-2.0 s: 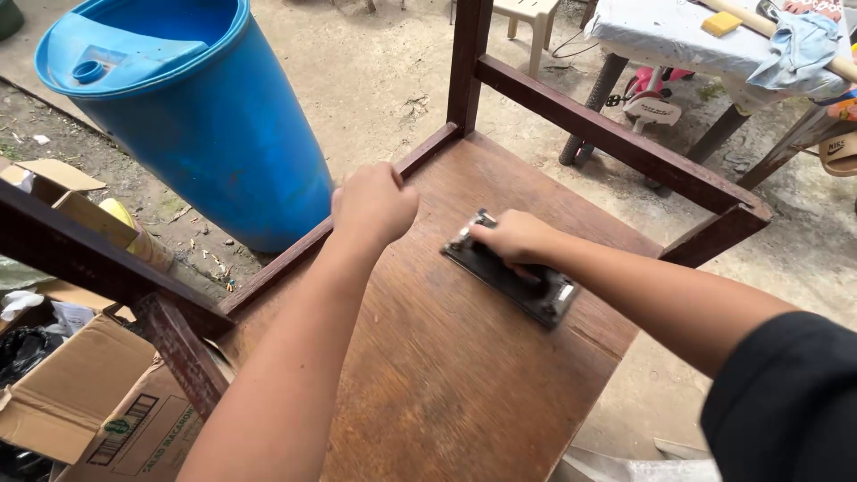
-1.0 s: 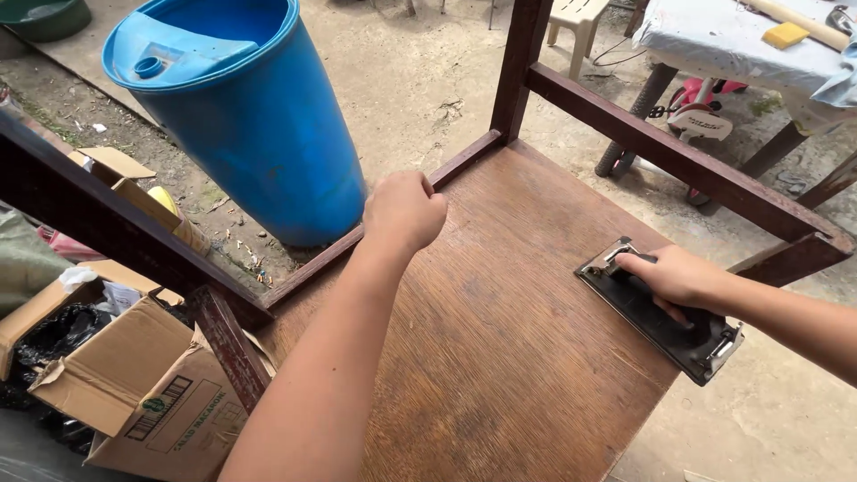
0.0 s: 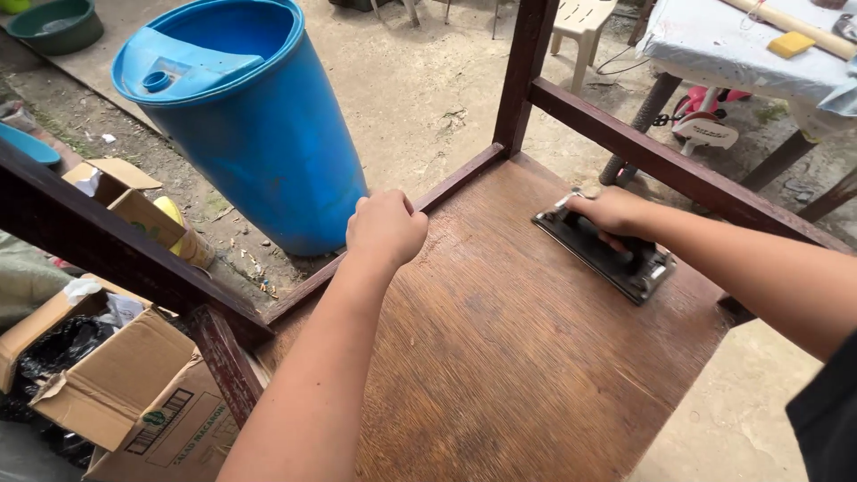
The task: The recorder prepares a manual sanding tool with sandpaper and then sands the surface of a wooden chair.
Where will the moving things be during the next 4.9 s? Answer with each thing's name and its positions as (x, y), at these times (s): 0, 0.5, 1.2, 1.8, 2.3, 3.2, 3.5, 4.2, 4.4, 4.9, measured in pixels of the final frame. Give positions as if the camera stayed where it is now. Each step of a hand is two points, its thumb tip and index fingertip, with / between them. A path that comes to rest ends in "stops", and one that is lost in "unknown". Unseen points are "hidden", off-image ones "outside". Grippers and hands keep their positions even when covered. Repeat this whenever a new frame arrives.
black hand sander: (604, 246) (551, 207) (583, 276) (610, 295) (600, 310) (472, 277) (474, 304) (433, 302) (472, 347) (473, 368)
left hand: (415, 218)/(408, 218) (414, 215)/(406, 215) (415, 207)/(405, 206) (412, 200)/(404, 203) (406, 195)/(398, 192) (400, 193)/(395, 189) (400, 185)/(395, 181) (390, 186)/(383, 181) (386, 180)/(379, 176) (391, 178)/(383, 172)
right hand: (567, 202)/(598, 234) (516, 168)/(557, 197) (537, 239)/(562, 248) (557, 250)/(585, 266) (555, 271)/(583, 289) (431, 235)/(474, 263) (427, 265)/(468, 284) (381, 262)/(424, 287) (419, 305)/(471, 330) (418, 327)/(456, 328)

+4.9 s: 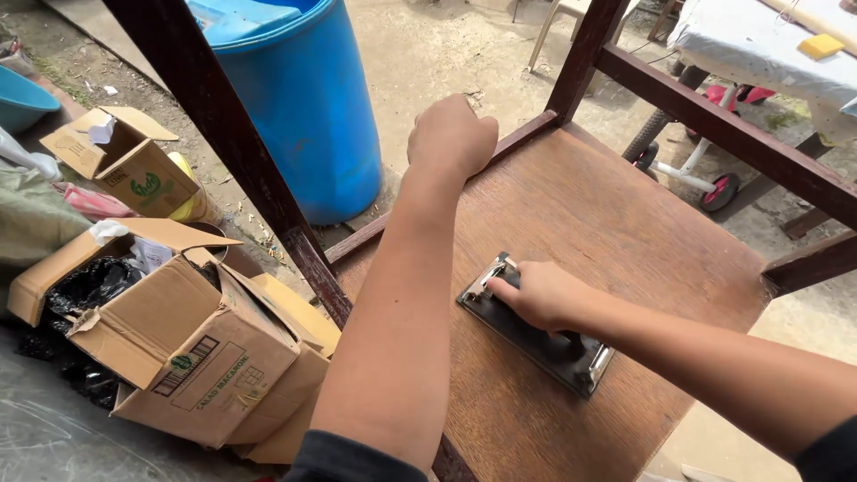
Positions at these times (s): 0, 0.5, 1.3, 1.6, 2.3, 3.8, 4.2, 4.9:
black hand sander: (536, 325) (556, 324) (547, 295) (505, 233) (539, 240) (525, 233) (521, 226) (554, 241)
left hand: (482, 130)/(468, 125) (477, 138)/(465, 134) (475, 143)/(464, 140) (466, 152)/(453, 150) (477, 156)/(461, 150) (458, 163)/(453, 152) stops
right hand: (485, 282)/(516, 288) (505, 281)/(535, 288) (507, 244)/(540, 275) (463, 187)/(496, 218) (503, 193)/(537, 225) (489, 189)/(526, 222) (485, 187)/(523, 221) (512, 196)/(545, 220)

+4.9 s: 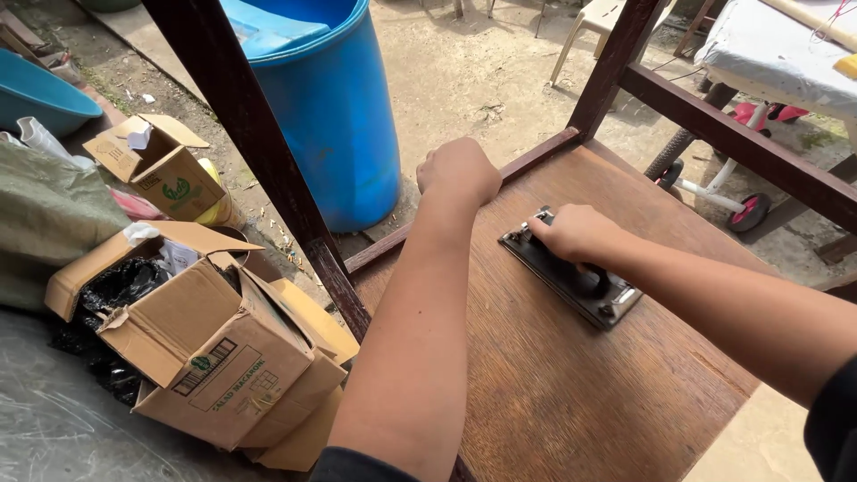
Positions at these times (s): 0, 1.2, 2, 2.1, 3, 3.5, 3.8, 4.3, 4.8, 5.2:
black hand sander: (569, 269) (522, 343) (478, 386) (487, 332) (485, 311) (618, 244) (479, 357) (558, 284) (668, 255) (730, 304)
left hand: (476, 183)/(472, 175) (478, 183)/(474, 178) (471, 193)/(467, 187) (472, 196)/(466, 192) (460, 179)/(447, 181) (452, 186)/(440, 186) (455, 190)/(445, 190) (458, 185)/(442, 187) (453, 193)/(438, 196) (468, 198)/(449, 201)
right hand: (527, 222)/(560, 247) (469, 302)/(517, 337) (402, 342)/(413, 330) (426, 276)/(451, 290) (430, 270)/(455, 281) (580, 202)/(601, 226) (411, 311)/(458, 331) (516, 254)/(536, 268) (630, 213)/(647, 233) (693, 251)/(710, 278)

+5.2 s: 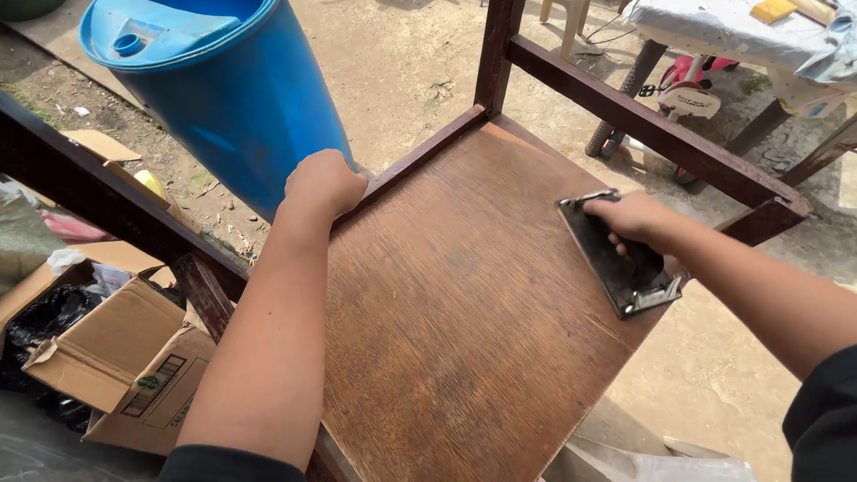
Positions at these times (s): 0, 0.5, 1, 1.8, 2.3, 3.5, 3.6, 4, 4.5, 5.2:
black hand sander: (620, 254) (647, 266) (641, 255) (654, 289) (688, 303) (624, 318) (617, 304) (589, 217) (526, 161) (596, 216)
left hand: (354, 187)/(340, 191) (384, 190)/(374, 190) (393, 185)/(381, 184) (396, 196)/(383, 194) (403, 185)/(391, 184) (600, 239)/(607, 261) (595, 234)/(589, 263) (473, 218)/(474, 232) (414, 198)/(402, 212) (423, 201)/(410, 216)
right hand: (584, 209)/(603, 231) (629, 204)/(641, 233) (631, 197)/(639, 227) (624, 261)/(654, 278) (673, 282)/(697, 296) (607, 277)/(613, 265) (592, 279)/(605, 242) (575, 192)/(594, 180) (501, 134)/(529, 131) (571, 192)/(599, 180)

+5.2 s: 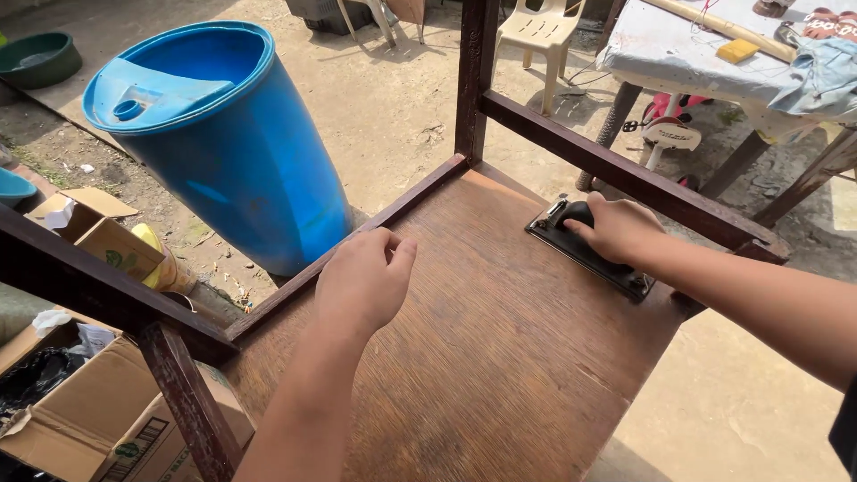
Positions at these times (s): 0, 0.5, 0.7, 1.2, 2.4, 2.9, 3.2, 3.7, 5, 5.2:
black hand sander: (592, 249) (546, 225) (583, 264) (563, 227) (676, 198) (681, 197) (807, 262) (798, 253) (746, 215) (604, 157)
left hand: (411, 241)/(399, 256) (322, 236)/(320, 241) (349, 239)/(335, 248) (346, 237)/(338, 245) (365, 254)/(355, 260) (379, 256)/(368, 261) (366, 252)/(355, 255) (351, 258)/(337, 262) outside outside
right hand: (565, 225)/(592, 213) (520, 201)/(548, 189) (559, 238)/(588, 228) (535, 193)/(566, 185) (631, 142)/(671, 145) (641, 144)/(686, 164) (754, 204)/(799, 222) (743, 208)/(777, 220) (688, 166)/(721, 177) (577, 116)/(611, 129)

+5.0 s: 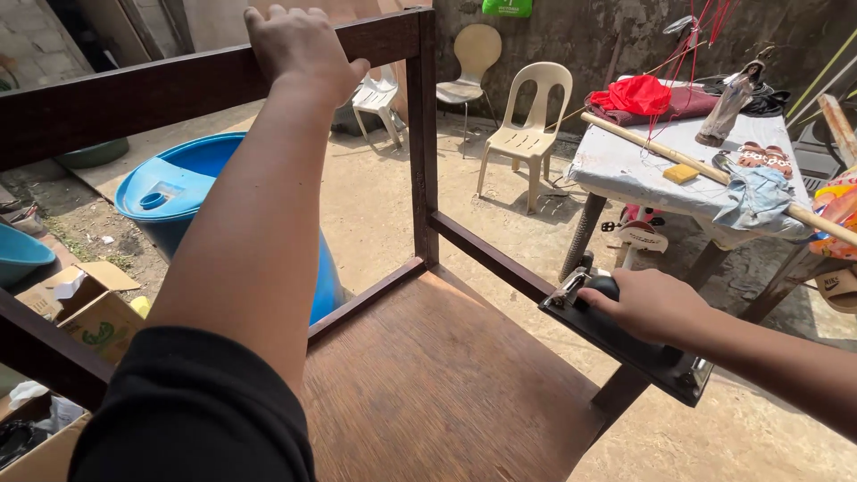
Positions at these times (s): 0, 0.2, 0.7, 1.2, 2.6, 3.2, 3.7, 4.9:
black hand sander: (625, 332) (514, 275) (476, 236) (471, 239) (495, 253) (521, 265) (644, 351) (635, 338)
left hand: (377, 59)/(309, 34) (385, 57)/(318, 33) (389, 53)/(325, 25) (394, 58)/(333, 32) (386, 56)/(323, 32) (390, 52)/(328, 39) (385, 49)/(335, 45) (394, 38)/(330, 34)
right hand: (573, 288)/(609, 297) (488, 242)/(521, 251) (447, 207)/(479, 219) (444, 210)/(479, 224) (461, 220)/(498, 231) (476, 231)/(512, 241) (605, 308)/(636, 313) (607, 305)/(645, 313)

